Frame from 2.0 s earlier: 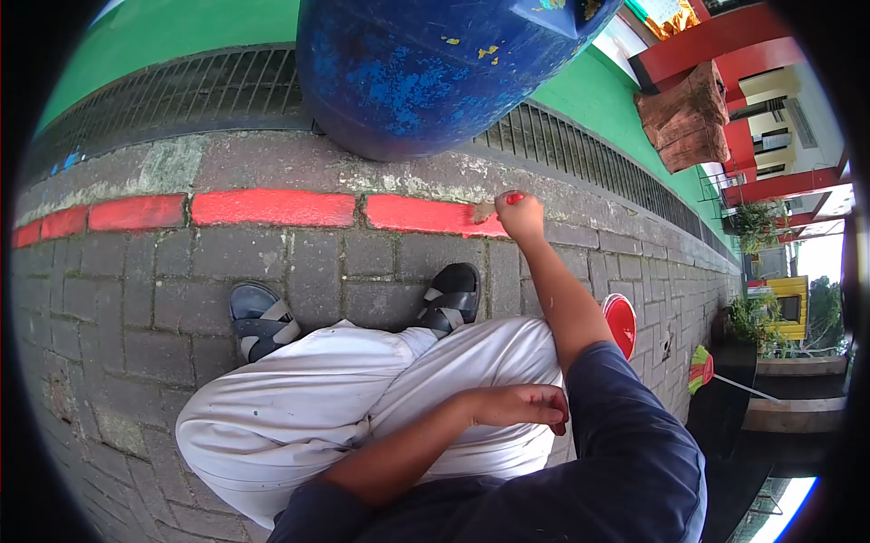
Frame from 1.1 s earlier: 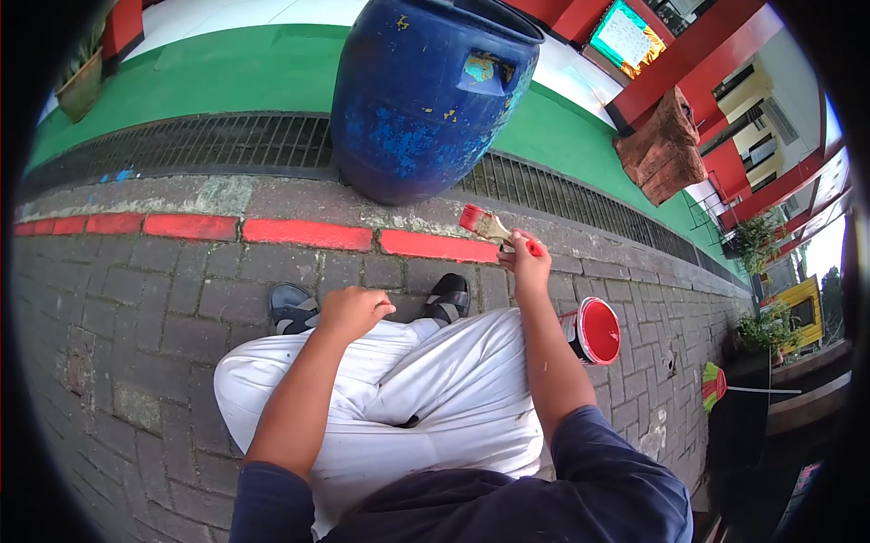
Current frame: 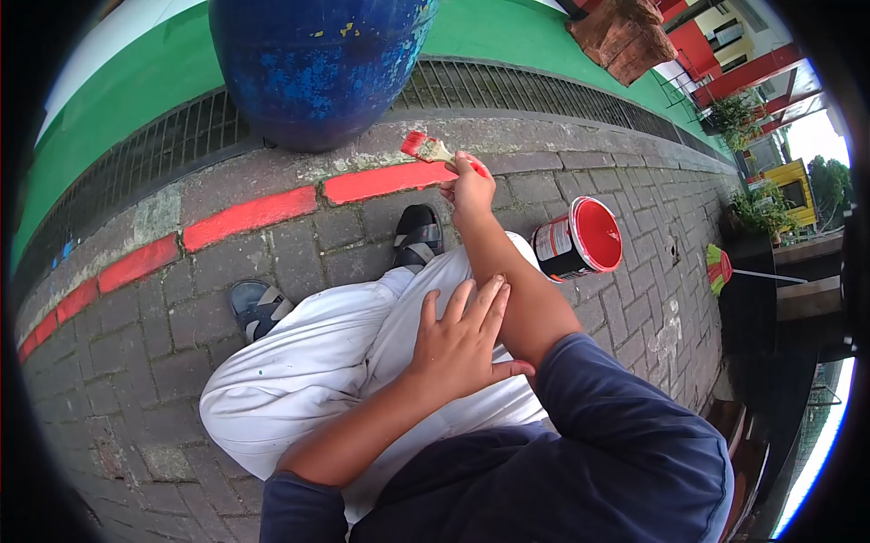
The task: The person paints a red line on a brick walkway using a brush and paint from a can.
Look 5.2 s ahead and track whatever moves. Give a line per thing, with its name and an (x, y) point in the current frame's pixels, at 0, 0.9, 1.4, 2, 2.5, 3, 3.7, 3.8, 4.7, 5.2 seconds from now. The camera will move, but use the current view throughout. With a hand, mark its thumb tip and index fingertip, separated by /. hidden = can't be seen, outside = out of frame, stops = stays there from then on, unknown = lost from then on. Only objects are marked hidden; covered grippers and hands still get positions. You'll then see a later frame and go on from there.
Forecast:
left hand: (530, 371)/(502, 285) (507, 369)/(488, 300) (510, 386)/(492, 306) (513, 388)/(491, 288) (504, 366)/(481, 270) (510, 417)/(492, 321) (489, 404)/(522, 306) (496, 398)/(524, 303) (469, 304)/(437, 318) (474, 333)/(459, 324)

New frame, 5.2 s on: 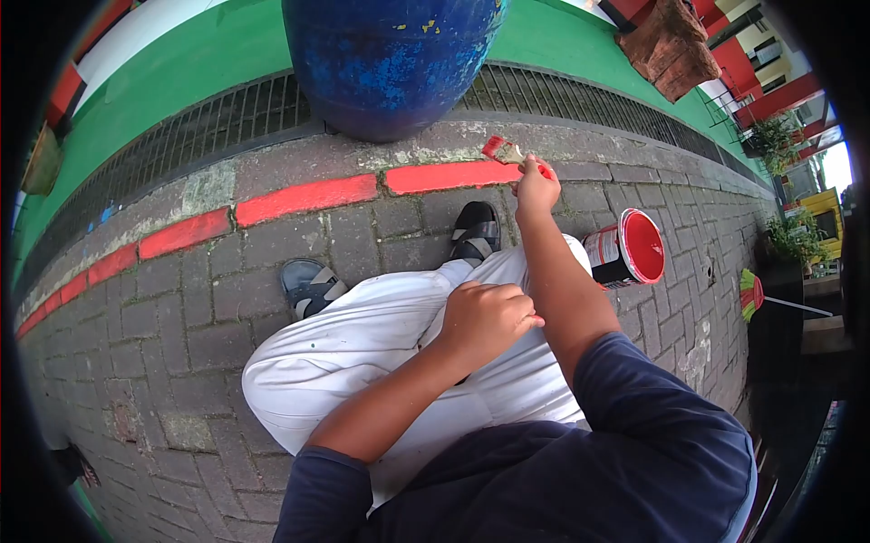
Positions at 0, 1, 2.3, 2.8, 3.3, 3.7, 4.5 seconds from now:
paintbrush with red and cream handle: (517, 156) (520, 146) (527, 163) (518, 156) (490, 153) (499, 156) (473, 157)
left hand: (533, 324)/(520, 315) (533, 350)/(557, 315) (532, 335)/(544, 318) stops
right hand: (529, 156)/(530, 158) (525, 136)/(526, 142) (532, 152)/(541, 159) (526, 144)/(534, 150) (494, 143)/(500, 148) (507, 145)/(513, 150) (478, 145)/(485, 147)

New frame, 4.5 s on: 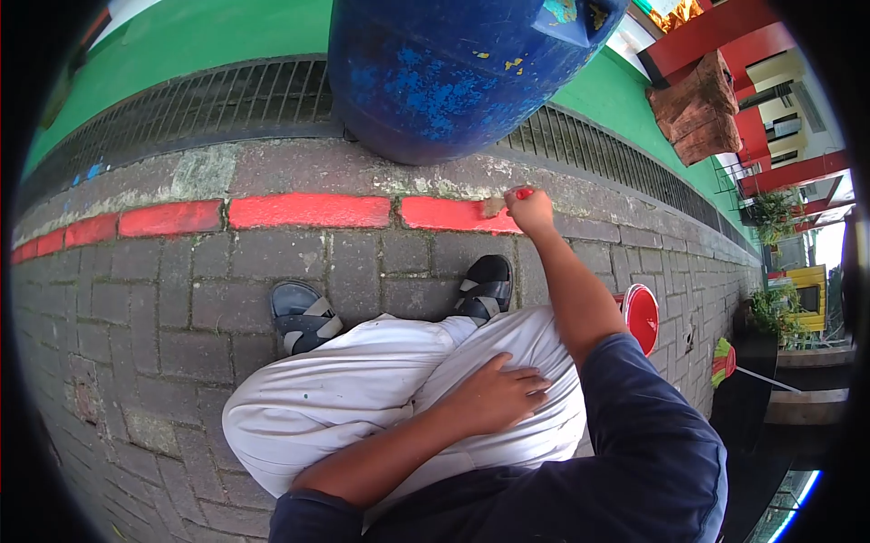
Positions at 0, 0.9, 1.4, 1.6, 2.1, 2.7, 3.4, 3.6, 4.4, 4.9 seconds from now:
paintbrush with red and cream handle: (499, 204) (431, 195) (431, 204) (454, 202) (442, 193) (435, 200) (457, 217) (454, 212) (674, 272) (652, 322)
left hand: (529, 416)/(540, 397) (524, 420)/(532, 402) (522, 424)/(532, 404) (526, 422)/(533, 404) (521, 422)/(527, 408) (517, 419)/(525, 402) (523, 419)/(532, 404) (519, 417)/(526, 402) (529, 408)/(543, 395) (620, 387)/(628, 379)
right hand: (507, 193)/(513, 196) (444, 181)/(446, 193) (450, 191)/(453, 198) (463, 192)/(467, 199) (455, 181)/(458, 193) (450, 188)/(453, 191) (466, 213)/(469, 209) (467, 208)/(466, 205) (700, 291)/(692, 282) (660, 321)/(659, 320)

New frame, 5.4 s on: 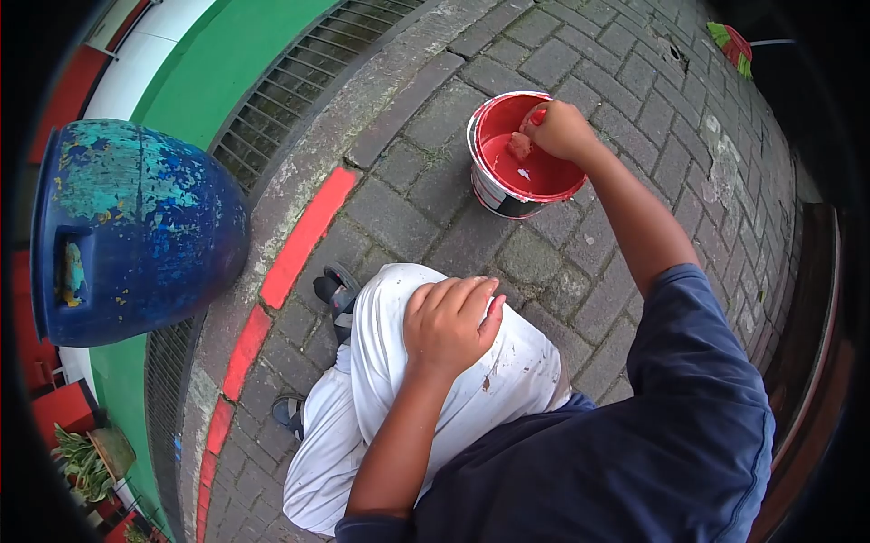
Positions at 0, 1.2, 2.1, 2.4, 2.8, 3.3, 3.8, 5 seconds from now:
paintbrush with red and cream handle: (523, 138) (588, 168) (594, 184) (586, 184) (589, 182) (580, 152) (329, 175) (339, 155)
left hand: (496, 298)/(492, 285) (485, 307)/(478, 301) (485, 312)/(477, 307) (486, 314)/(478, 309) (486, 313)/(475, 310) (482, 333)/(473, 330) (414, 316)/(400, 311) (398, 315)/(388, 311)
right hand: (528, 128)/(530, 126) (607, 181)/(607, 169) (608, 194)/(610, 184) (606, 200)/(610, 190) (604, 198)/(606, 187) (627, 171)/(613, 161) (330, 158)/(337, 157) (331, 141)/(342, 140)

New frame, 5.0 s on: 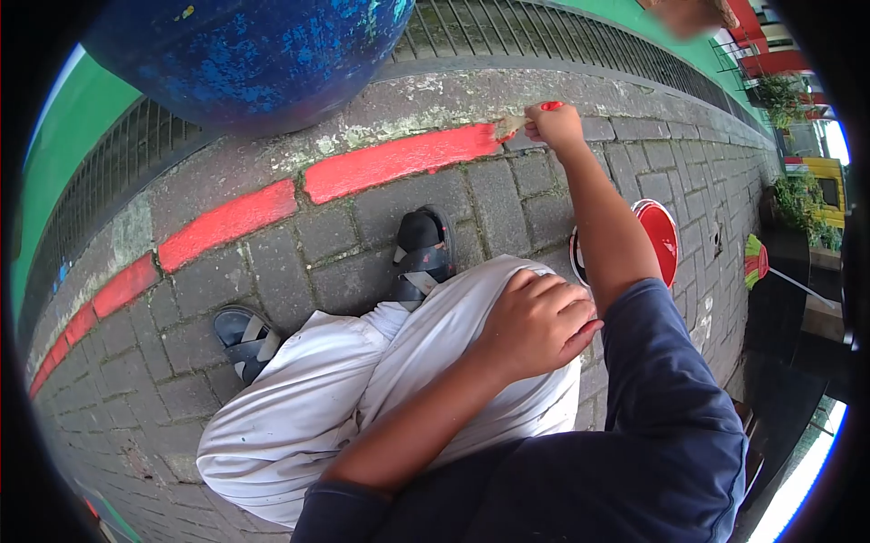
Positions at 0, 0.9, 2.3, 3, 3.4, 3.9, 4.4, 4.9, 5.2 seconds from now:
paintbrush with red and cream handle: (515, 124) (516, 126) (495, 127) (673, 211) (730, 329) (722, 328) (684, 324) (697, 316) (681, 319)
left hand: (593, 326)/(583, 317) (595, 327)/(585, 317) (586, 338)/(565, 340) (596, 330)/(575, 325) (578, 386)/(581, 370) (533, 538)/(518, 526) (544, 482)/(539, 474) (549, 478)/(543, 466) (564, 475)/(556, 429)
right hand: (525, 109)/(528, 116) (528, 111)/(530, 114) (503, 114)/(508, 116) (701, 253)/(694, 234) (715, 357)/(725, 351) (688, 359)/(702, 358) (673, 343)/(682, 333) (680, 335)/(692, 324) (659, 329)/(666, 323)

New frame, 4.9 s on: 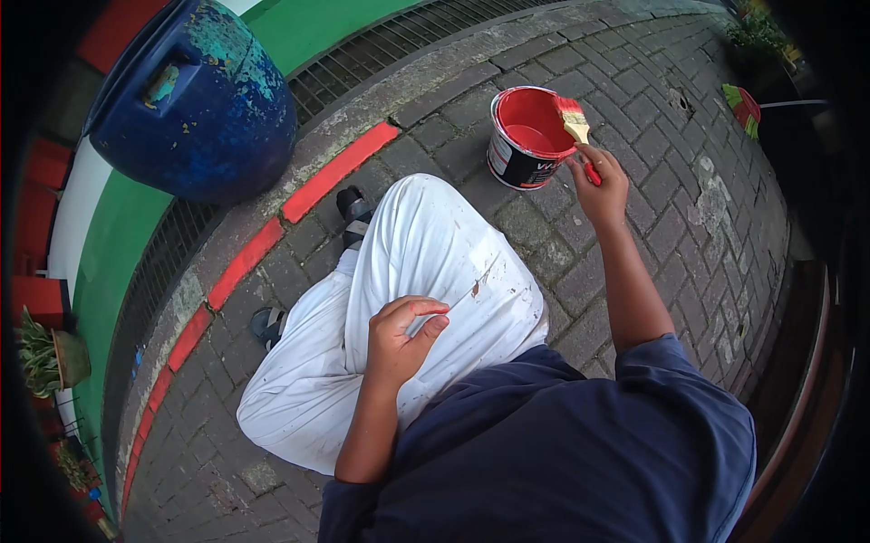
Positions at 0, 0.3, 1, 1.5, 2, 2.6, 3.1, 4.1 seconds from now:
paintbrush with red and cream handle: (578, 132) (612, 160) (621, 206) stops
red paint bucket: (530, 137) (530, 137) (530, 137) (529, 135) (537, 132) (595, 125) (611, 125) (611, 125)
left hand: (448, 317)/(441, 308) (441, 299)/(428, 264) (487, 96)/(476, 137) (517, 113)/(507, 138) (521, 113)/(519, 130) (592, 104)/(561, 115) (579, 109)/(544, 97) outside
right hand: (578, 159)/(580, 141) (595, 181)/(599, 173) (596, 222)/(601, 218) stops

